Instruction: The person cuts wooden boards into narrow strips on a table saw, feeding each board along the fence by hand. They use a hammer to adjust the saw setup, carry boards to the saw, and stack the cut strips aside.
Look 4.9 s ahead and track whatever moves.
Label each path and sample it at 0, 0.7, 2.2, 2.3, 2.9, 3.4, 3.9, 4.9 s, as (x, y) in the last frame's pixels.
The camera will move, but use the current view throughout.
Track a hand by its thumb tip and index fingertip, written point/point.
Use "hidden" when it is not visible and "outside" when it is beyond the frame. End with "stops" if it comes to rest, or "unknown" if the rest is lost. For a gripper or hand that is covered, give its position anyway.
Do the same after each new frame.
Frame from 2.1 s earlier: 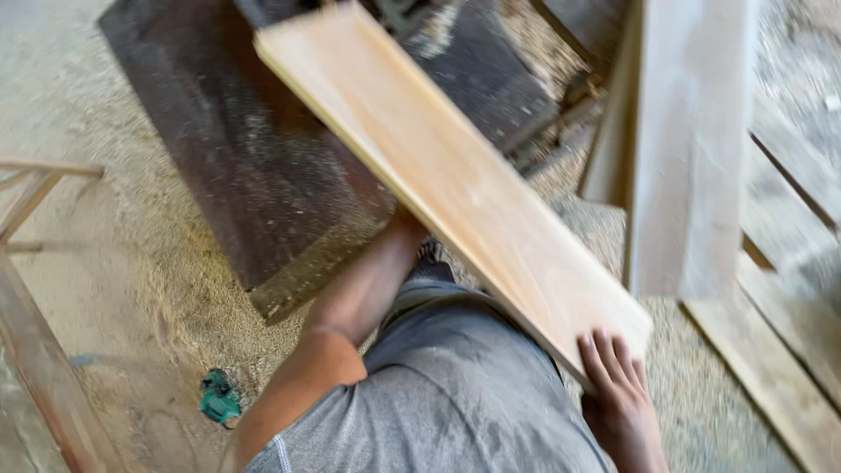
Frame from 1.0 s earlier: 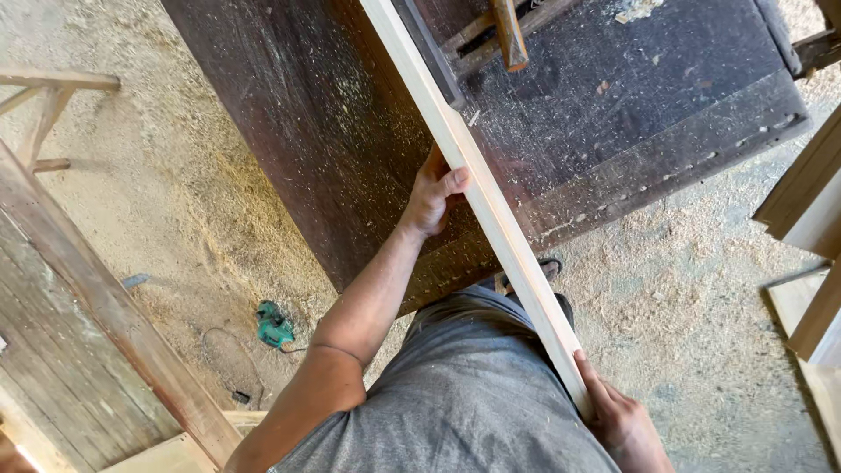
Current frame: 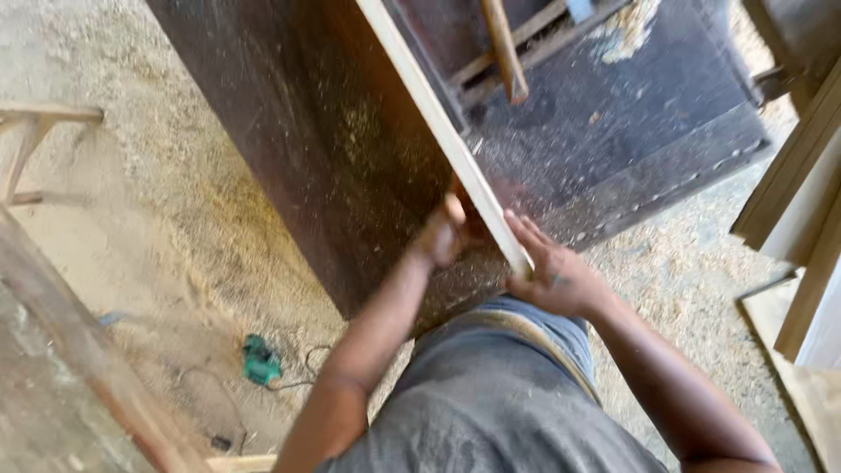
light wooden board: (420, 92) (397, 60) outside outside (404, 217) (495, 249) (480, 204) (413, 93)
left hand: (447, 175)/(468, 144) (411, 99)/(412, 72) outside outside (383, 173)/(346, 143) (498, 267)/(502, 230) (474, 207)/(451, 157) (384, 66)/(387, 35)
right hand: (509, 278)/(513, 208) (456, 175)/(458, 104) unknown

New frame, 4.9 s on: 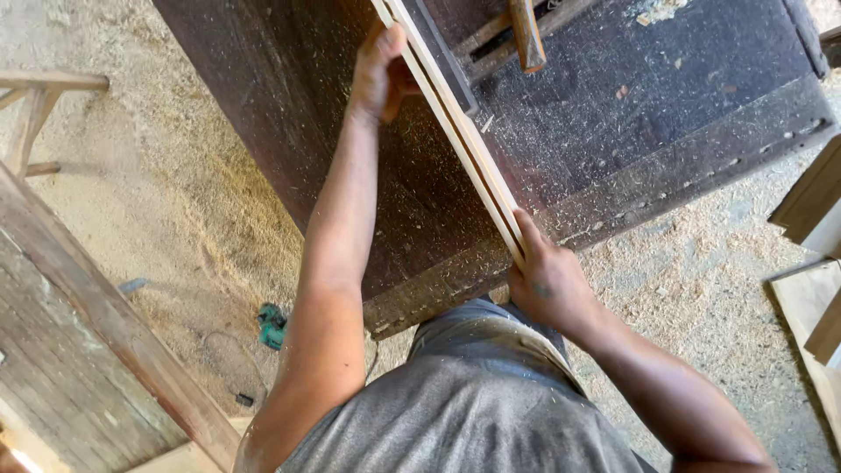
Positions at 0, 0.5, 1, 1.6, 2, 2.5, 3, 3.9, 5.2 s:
light wooden board: (427, 72) (440, 162) (414, 91) outside outside outside (254, 351) outside hidden
left hand: (395, 42)/(400, 0) (465, 190)/(467, 124) (466, 155)/(467, 101) outside outside (237, 71)/(297, 47) (437, 360)/(406, 340) outside (260, 367)/(251, 364)
right hand: (519, 263)/(522, 206) (497, 257)/(516, 180) (491, 190)/(497, 127) (411, 51)/outside outside (269, 13)/outside (376, 213)/(375, 235) (262, 442)/(272, 437) (485, 332)/(501, 320)

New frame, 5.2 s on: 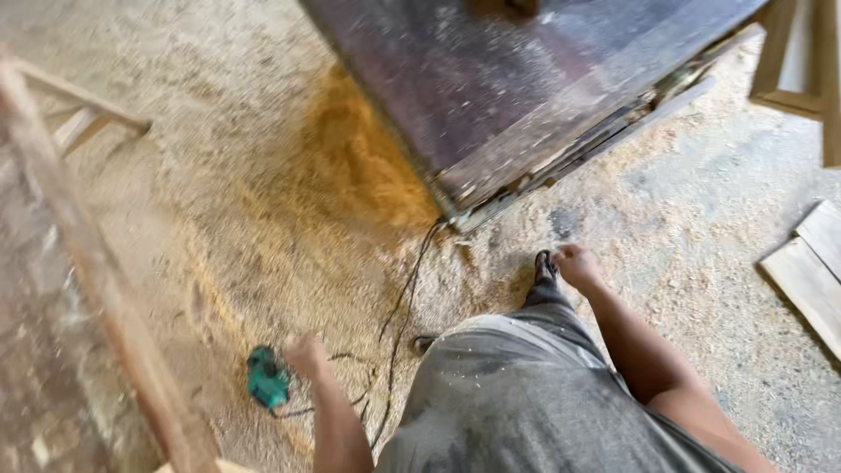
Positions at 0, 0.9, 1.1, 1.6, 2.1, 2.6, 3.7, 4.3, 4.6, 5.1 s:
light wooden board: (832, 92) (832, 92) (832, 92) (832, 92) (832, 92) (832, 92) (768, 97) (738, 109) (805, 87) (524, 158)
wooden-handled claw hammer: hidden outside outside (504, 107) (522, 90) outside outside stops
left hand: (302, 319)/(290, 320) outside outside (472, 93)/(478, 96) (492, 61)/(495, 67) outside (744, 42)/(736, 41) (794, 82)/(772, 85) (802, 53)/(788, 70) (536, 76)/(561, 63)
right hand: (547, 245)/(557, 241) (599, 31)/(616, 3) (558, 19)/outside (540, 42)/outside (536, 40)/outside (538, 39)/outside outside (828, 212)/(813, 231) outside (779, 248)/(770, 203)

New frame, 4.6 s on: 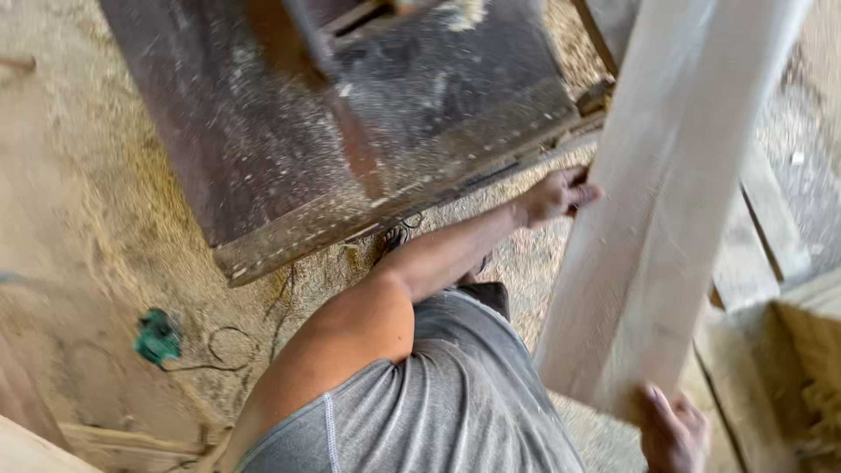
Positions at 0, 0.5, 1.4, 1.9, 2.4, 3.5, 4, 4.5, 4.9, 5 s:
light wooden board: (670, 177) (329, 192) (314, 116) (279, 40) (259, 8) outside outside (20, 25) (247, 151) (312, 183)
left hand: (594, 191)/(599, 191) (348, 145)/(379, 134) (331, 125)/(343, 104) (288, 35)/(300, 25) (286, 50)/(316, 41) outside outside outside (294, 123)/(283, 123) (343, 149)/(331, 145)
right hand: (642, 393)/(640, 381) (501, 386)/(501, 347) (417, 352)/(427, 299) (384, 262)/(394, 217) (341, 174)/(363, 128) outside unknown

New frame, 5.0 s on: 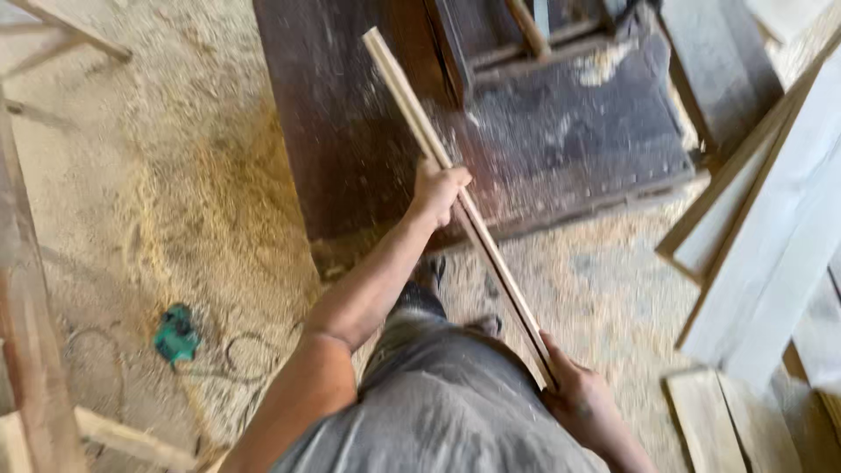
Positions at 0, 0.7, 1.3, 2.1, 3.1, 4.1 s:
light wooden board: (457, 197) (472, 168) (452, 111) (441, 54) outside (249, 208)
left hand: (460, 174)/(446, 169) (471, 174)/(459, 151) (448, 90)/(440, 82) (466, 127)/(465, 105) outside (332, 378)/(299, 368)
right hand: (547, 382)/(543, 321) (529, 376)/(535, 315) (502, 288)/(507, 240) (468, 171)/(487, 132) outside (275, 196)/(262, 230)

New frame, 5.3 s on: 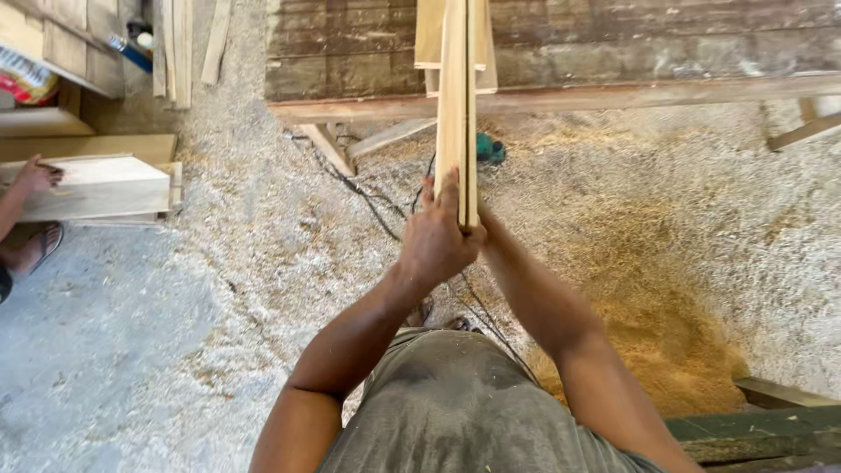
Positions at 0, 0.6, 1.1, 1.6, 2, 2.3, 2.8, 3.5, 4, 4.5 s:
light wooden board: (457, 92) (468, 52) (456, 41) (450, 72) (447, 89) (447, 93) (447, 89) (433, 23) (439, 26) (420, 45)
left hand: (470, 225)/(440, 167) (488, 169)/(449, 117) (480, 161)/(441, 109) (457, 161)/(438, 116) (455, 161)/(434, 119) (457, 166)/(433, 123) (460, 177)/(431, 125) (444, 38)/(429, 21) outside (376, 105)/(384, 98)
right hand: (441, 170)/(424, 182) (459, 169)/(439, 187) (449, 137)/(434, 139) (456, 128)/(453, 126) (454, 124)/(449, 125) (453, 132)/(448, 130) (453, 148)/(451, 155) (447, 89)/(421, 107) (458, 40)/(427, 68) (453, 127)/(445, 135)

